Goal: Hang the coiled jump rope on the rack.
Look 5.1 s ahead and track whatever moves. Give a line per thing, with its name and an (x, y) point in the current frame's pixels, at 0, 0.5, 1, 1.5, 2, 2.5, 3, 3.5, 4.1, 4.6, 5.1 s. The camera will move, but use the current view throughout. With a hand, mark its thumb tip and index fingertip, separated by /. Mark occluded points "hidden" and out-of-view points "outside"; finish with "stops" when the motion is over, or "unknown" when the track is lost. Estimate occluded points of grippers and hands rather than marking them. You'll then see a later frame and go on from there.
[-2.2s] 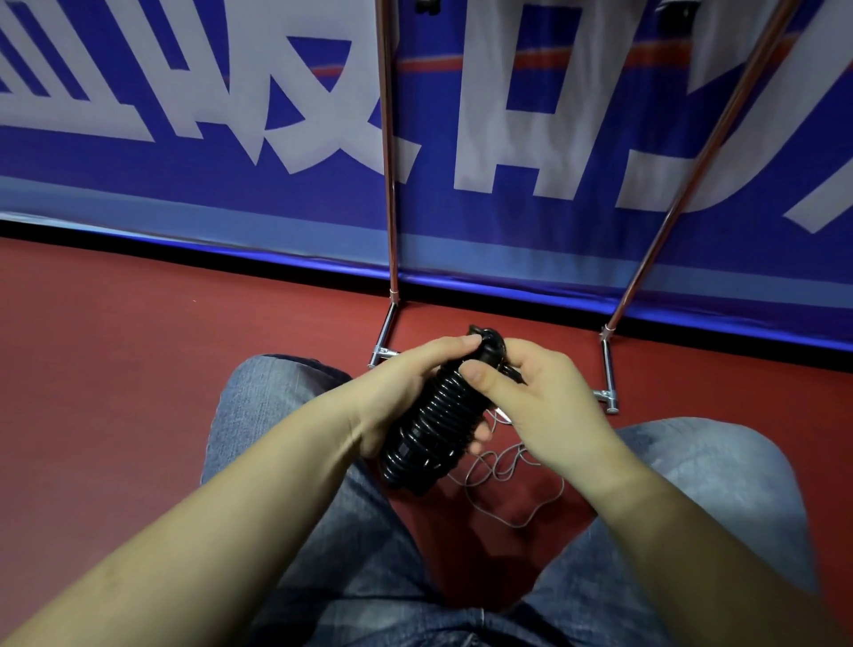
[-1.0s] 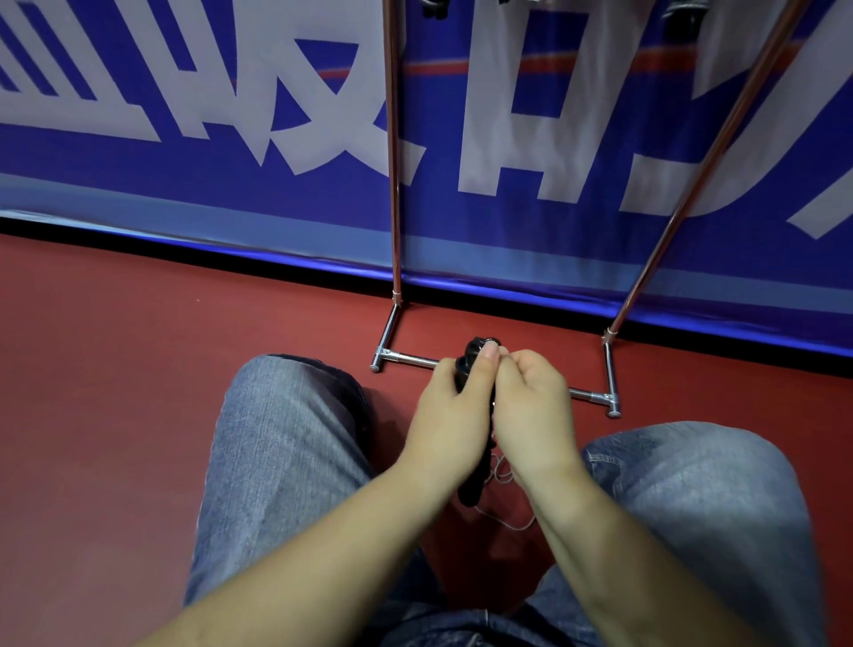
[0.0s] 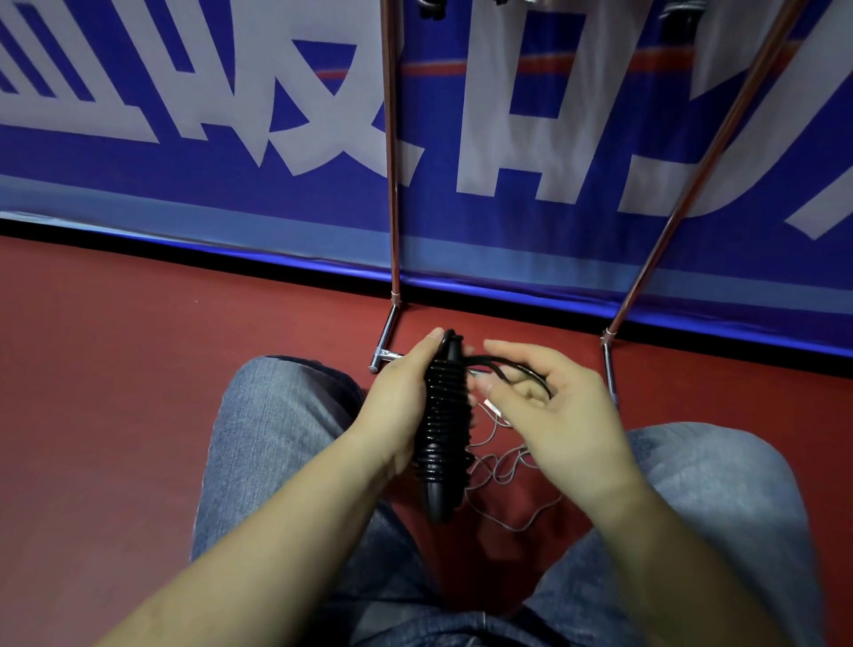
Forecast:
black coiled jump rope: (445, 424) (444, 436) (450, 434) (449, 427) (449, 437) (446, 442) (430, 429) (441, 432) (436, 401) (443, 356) (615, 281)
left hand: (447, 327)/(480, 355) (461, 338)/(483, 385) (469, 336)/(493, 378) (460, 325)/(488, 369) (464, 332)/(487, 376) (469, 338)/(468, 388) (444, 324)/(471, 372) (461, 326)/(478, 368) (481, 409)/(482, 398) (484, 370)/(477, 346) (656, 194)/(645, 190)
right hand: (473, 380)/(478, 344) (455, 401)/(449, 379) (467, 363)/(452, 338) (482, 356)/(492, 391) (474, 351)/(495, 398) (461, 353)/(490, 393) (457, 369)/(461, 360) (458, 353)/(453, 350) (442, 394)/(488, 411) (475, 343)/(501, 376) (640, 115)/(665, 160)

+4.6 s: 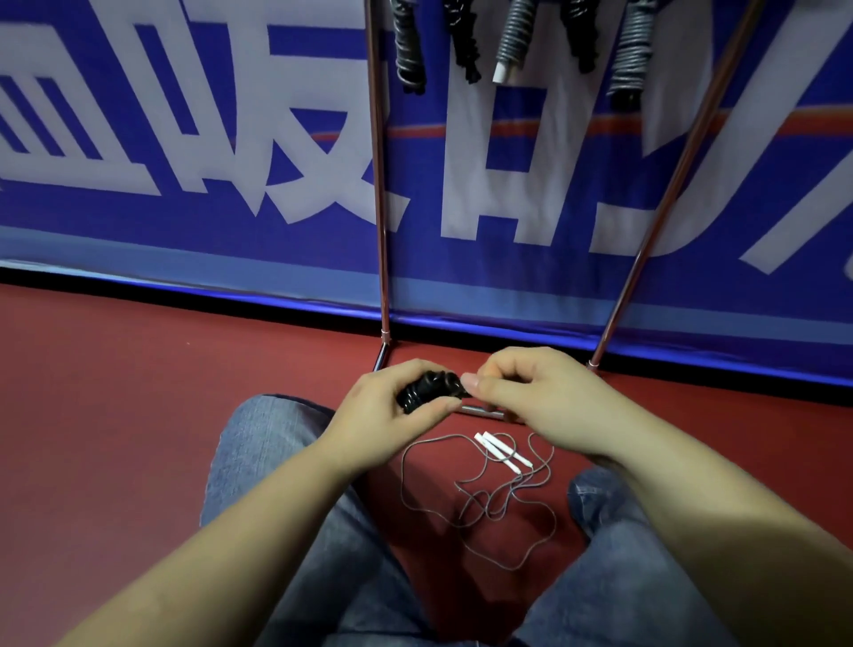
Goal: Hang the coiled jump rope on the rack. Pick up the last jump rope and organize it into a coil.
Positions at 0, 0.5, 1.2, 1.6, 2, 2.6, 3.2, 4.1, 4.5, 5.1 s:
black coiled jump rope: (429, 390) (576, 318) (641, 113) (708, 2) (709, 22) (702, 33) stops
gray jump rope with white handles: (498, 470) (498, 470) (498, 470) (498, 470) (498, 470) (498, 470) (498, 470) (498, 470) (498, 470) (495, 437)
left hand: (464, 401)/(459, 379) (601, 247)/(593, 243) (694, 21)/(672, 45) outside outside outside (504, 212)/(509, 205) (480, 396)/(484, 393) (490, 421)/(495, 415) (490, 443)/(493, 439)
right hand: (454, 376)/(478, 405) (581, 185)/(603, 221) outside outside outside outside (526, 215)/(529, 209) (506, 401)/(506, 398) (498, 413)/(499, 416) (497, 446)/(501, 445)

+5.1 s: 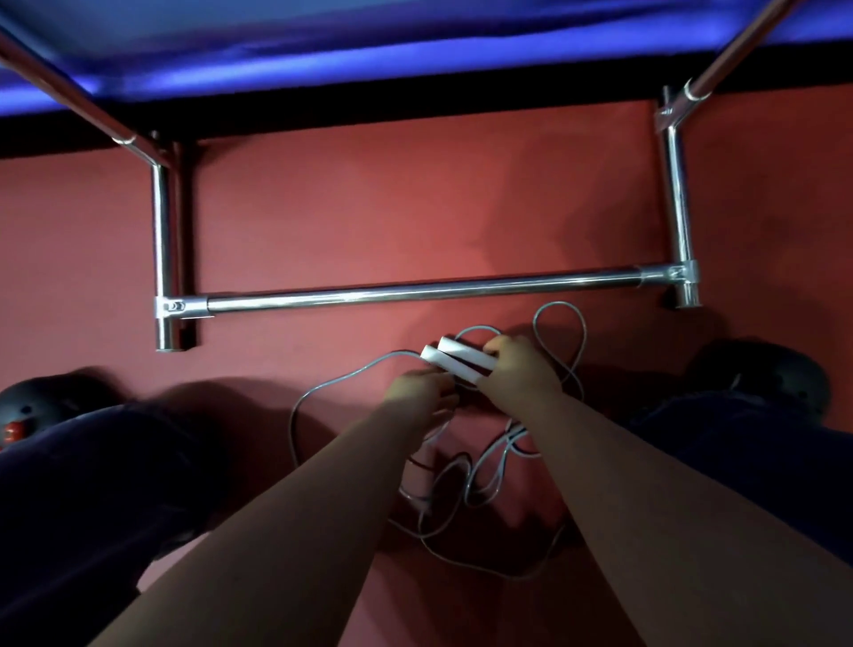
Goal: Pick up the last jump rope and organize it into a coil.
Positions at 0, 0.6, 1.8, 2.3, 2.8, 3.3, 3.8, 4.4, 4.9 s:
gray jump rope with white handles: (464, 363) (433, 376) hidden hidden hidden hidden hidden hidden hidden
left hand: (455, 383)/(462, 378) (443, 353)/(443, 381) unknown
right hand: (472, 374)/(478, 358) (434, 408)/(442, 385) unknown

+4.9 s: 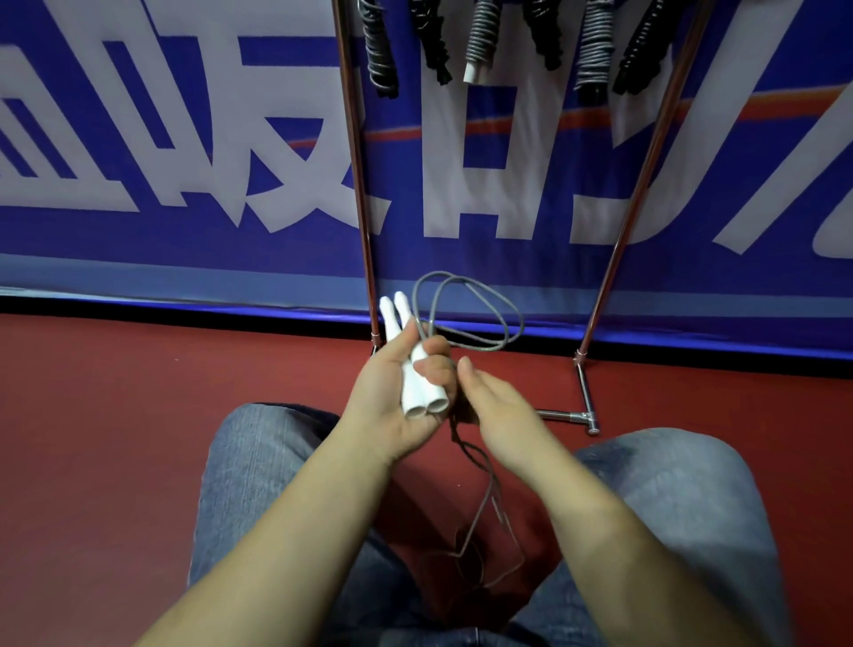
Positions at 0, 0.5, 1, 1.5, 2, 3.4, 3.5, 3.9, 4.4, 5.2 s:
gray jump rope with white handles: (414, 358) (387, 376) (466, 373) (405, 287) (453, 272) (456, 278) (426, 269) (460, 279) (466, 277) (438, 268)
left hand: (417, 315)/(427, 296) (406, 348)/(410, 358) (498, 365)/(501, 381) (420, 260)/(430, 267) (472, 256)/(486, 261) (473, 277)/(473, 282) (446, 267)/(447, 268) (483, 274)/(486, 273) (487, 278)/(486, 283) (457, 265)/(458, 267)
right hand: (449, 357)/(422, 387) (510, 347)/(498, 365) (520, 304)/(491, 319) (464, 310)/(460, 339) (477, 268)/(474, 280) (479, 286)/(481, 300) (479, 287)/(482, 303) (490, 277)/(490, 292) (486, 279)/(486, 293) (486, 285)/(487, 300)

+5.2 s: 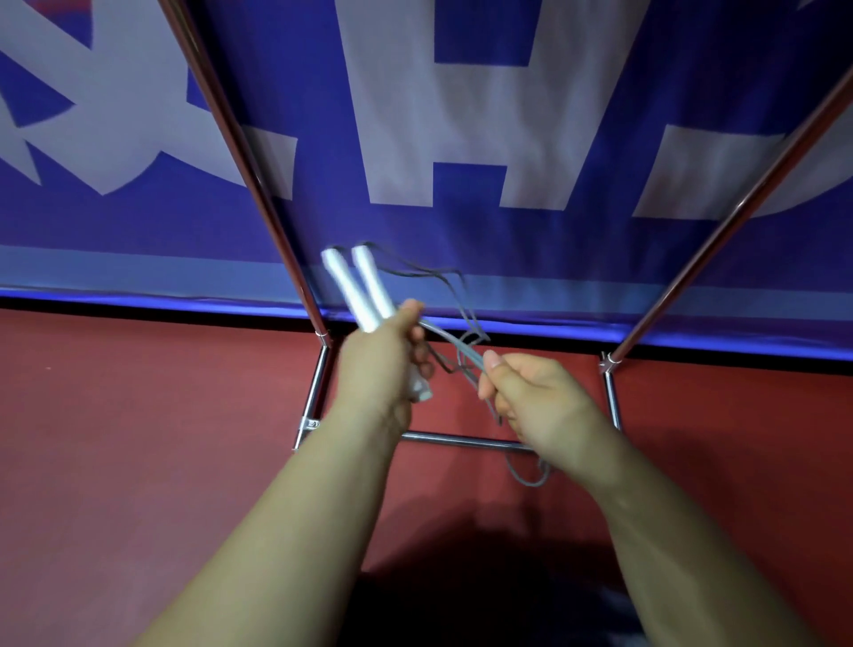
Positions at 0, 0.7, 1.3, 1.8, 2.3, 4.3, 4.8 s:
gray jump rope with white handles: (376, 317) (363, 316) (380, 318) (416, 324) (456, 350) (471, 458) (506, 463)
left hand: (420, 305)/(420, 317) (393, 291)/(395, 299) (411, 301)/(415, 302) (451, 315)/(460, 319) (490, 355)/(504, 369) (461, 489)/(466, 490) unknown
right hand: (482, 351)/(482, 397) (495, 334)/(500, 382) (499, 335)/(498, 378) (480, 350)/(476, 385) (509, 390)/(526, 370) (456, 433)/(476, 426) (524, 366)/(493, 402)

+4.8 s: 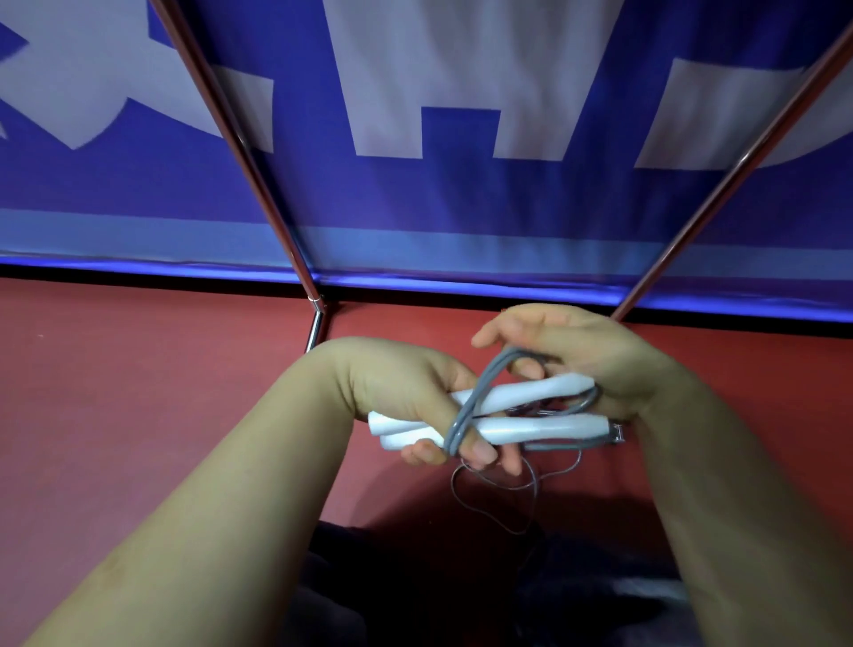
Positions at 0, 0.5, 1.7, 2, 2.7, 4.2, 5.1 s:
gray jump rope with white handles: (486, 414) (483, 330) (502, 279) (459, 292) (481, 384) (479, 370) (448, 335)
right hand: (508, 314)/(475, 352) (494, 257)/(476, 287) (491, 225)/(466, 313) (420, 324)/(428, 352) (455, 350)/(484, 376) (466, 350)/(485, 377) (444, 335)/(454, 339)

